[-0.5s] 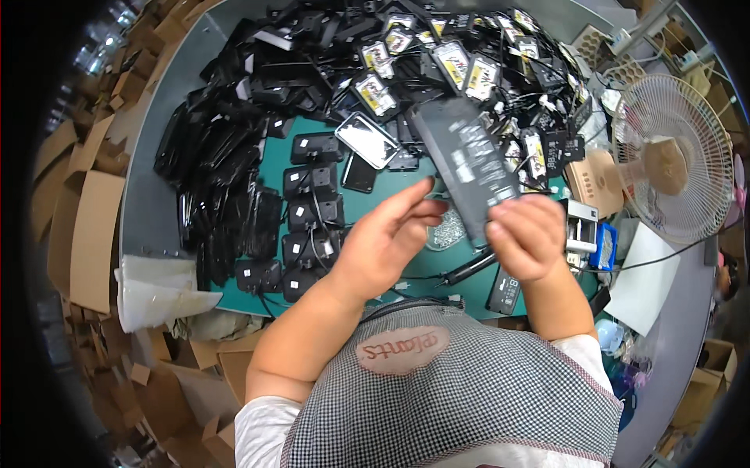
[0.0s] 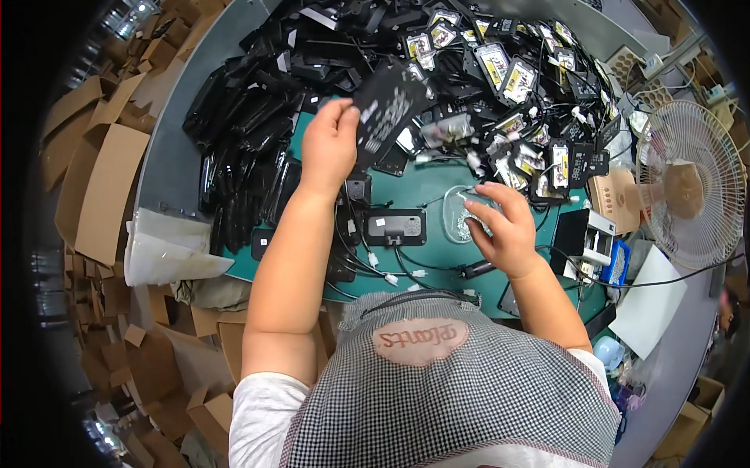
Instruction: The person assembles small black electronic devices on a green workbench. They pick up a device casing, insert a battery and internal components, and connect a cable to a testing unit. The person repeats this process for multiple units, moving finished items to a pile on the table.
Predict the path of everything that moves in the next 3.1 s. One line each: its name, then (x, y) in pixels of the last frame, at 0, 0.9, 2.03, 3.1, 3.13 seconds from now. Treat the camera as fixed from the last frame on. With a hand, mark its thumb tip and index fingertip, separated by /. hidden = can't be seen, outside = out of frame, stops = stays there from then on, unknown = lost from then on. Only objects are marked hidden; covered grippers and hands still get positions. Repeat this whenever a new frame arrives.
stack of black display panels: (384, 111) (312, 88) (413, 217) (388, 226) (396, 225)
dark display panel with white digits: (387, 111) (315, 88) (339, 179) stops
left hand: (360, 117)/(359, 111) (278, 93)/(284, 92) (340, 210)/(340, 199) (357, 230)/(348, 195) (374, 240)/(359, 200)
right hand: (472, 221)/(471, 205) (467, 199)/(466, 187) (418, 225)/(419, 206) (403, 242)/(398, 226) (403, 246)/(396, 227)

